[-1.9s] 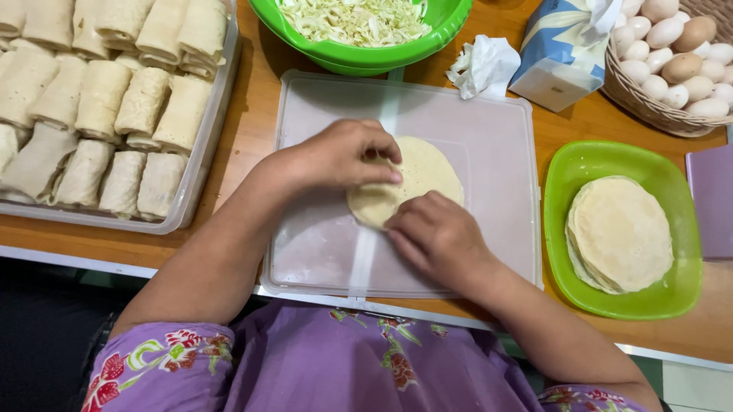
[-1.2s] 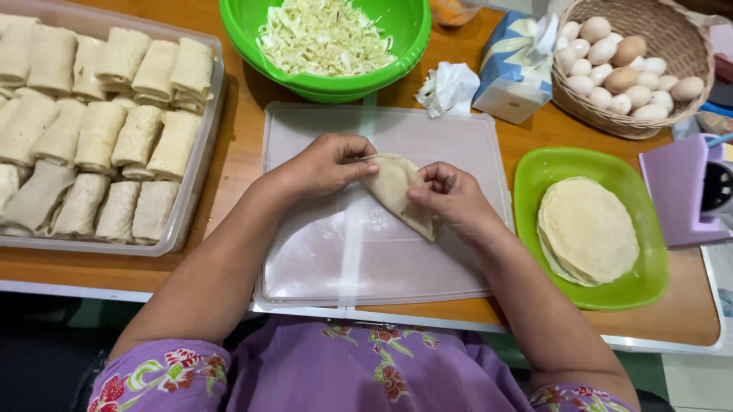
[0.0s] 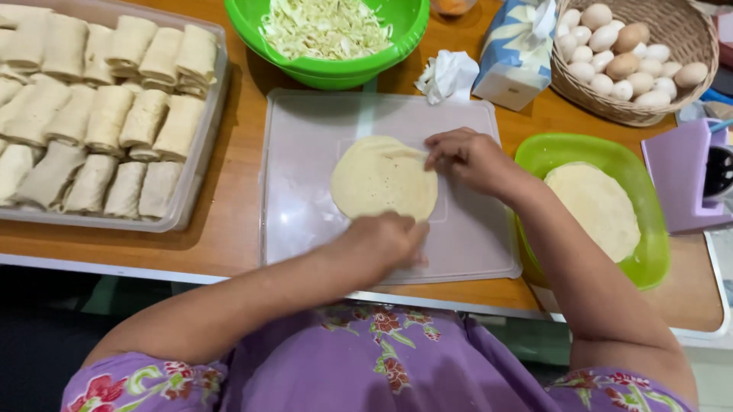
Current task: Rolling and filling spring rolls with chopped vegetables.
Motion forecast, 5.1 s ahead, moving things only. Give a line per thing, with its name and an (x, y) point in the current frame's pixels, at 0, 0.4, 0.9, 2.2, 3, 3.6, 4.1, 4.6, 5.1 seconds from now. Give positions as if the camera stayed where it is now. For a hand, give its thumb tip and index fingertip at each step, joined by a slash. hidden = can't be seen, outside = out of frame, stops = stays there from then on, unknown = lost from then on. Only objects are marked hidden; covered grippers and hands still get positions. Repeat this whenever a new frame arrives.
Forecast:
pinch of shredded cabbage: hidden hidden hidden (363, 57) (376, 20) (389, 189) (377, 203) stops
left hand: (417, 246)/(410, 229) (377, 160)/(374, 151) (373, 156)/(374, 137) (365, 127)/(367, 116) (363, 129)/(367, 118) (364, 158)/(368, 143) (372, 215)/(373, 193) (378, 215)/(372, 196) (368, 215)/(370, 192)
right hand: (443, 163)/(430, 160) (403, 167)/(413, 159) (408, 167)/(409, 153) (369, 63)/(362, 49) (374, 27)/(372, 17) (401, 185)/(394, 174) (386, 213)/(380, 194) (392, 210)/(389, 199) (404, 204)/(396, 195)

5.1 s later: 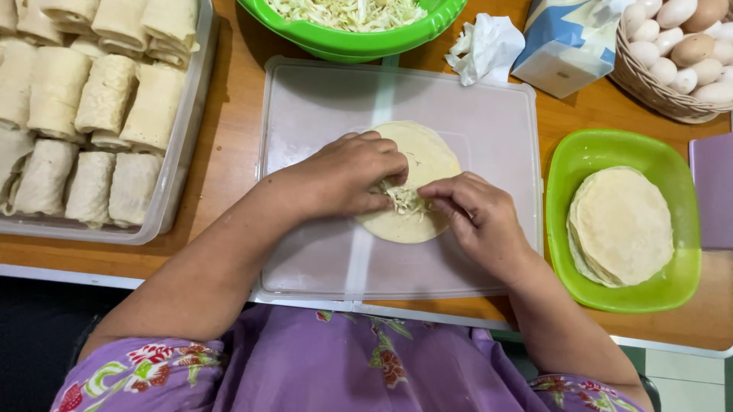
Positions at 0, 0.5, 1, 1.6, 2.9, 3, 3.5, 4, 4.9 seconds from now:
left hand: (389, 211)/(393, 183) (401, 237)/(406, 196) (394, 214)/(406, 189) (395, 227)/(405, 189) (393, 219)/(399, 183) (393, 235)/(405, 186) (390, 222)/(412, 189) (368, 107)/(378, 90) (355, 129)/(358, 119)
right hand: (434, 204)/(427, 194) (414, 218)/(427, 207) (437, 216)/(445, 205) (419, 226)/(425, 198) (432, 215)/(436, 203) (435, 216)/(440, 204) (430, 218)/(434, 209) (423, 199)/(418, 186) (372, 175)/(365, 166)

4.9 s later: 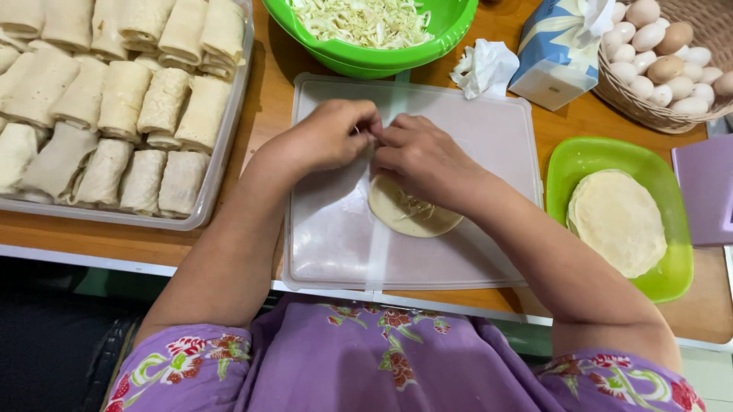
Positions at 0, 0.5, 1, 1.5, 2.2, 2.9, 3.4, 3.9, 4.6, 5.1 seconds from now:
round spring roll wrapper: (413, 189) (423, 189) (425, 182) (424, 183) (419, 175) (422, 173) (420, 173) stops
left hand: (370, 137)/(373, 128) (390, 187)/(395, 179) (405, 199)/(411, 190) (414, 214)/(422, 201) (413, 223)/(420, 191) (412, 181)/(418, 172) (401, 188)/(419, 183) (411, 192)/(433, 184) (424, 223)/(432, 213) (431, 234)/(439, 212)
right hand: (386, 176)/(381, 167) (416, 187)/(412, 175) (426, 241)/(430, 228) (423, 243)/(424, 231) (433, 198)/(436, 193) (435, 203)/(440, 191) (437, 194)/(434, 185) (438, 193)/(436, 181) (459, 226)/(458, 204) (459, 212)/(464, 204)

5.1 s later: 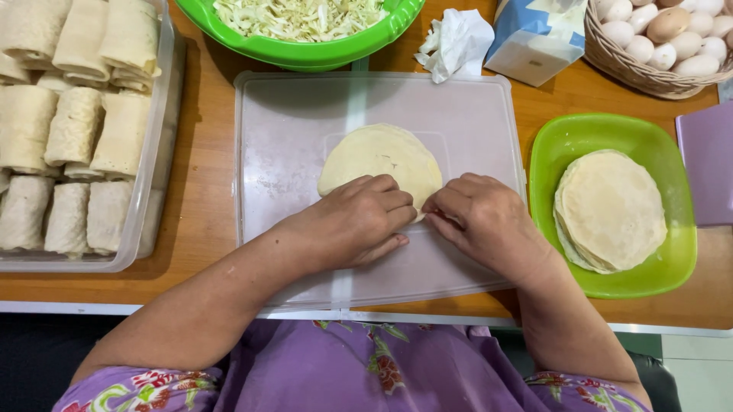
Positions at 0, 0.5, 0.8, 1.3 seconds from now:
left hand: (401, 246)/(409, 220) (406, 216)/(410, 191) (404, 198)/(418, 159) (397, 182)/(411, 158)
right hand: (430, 219)/(435, 210) (420, 230)/(420, 223) (408, 232)/(404, 219) (399, 229)/(393, 214)

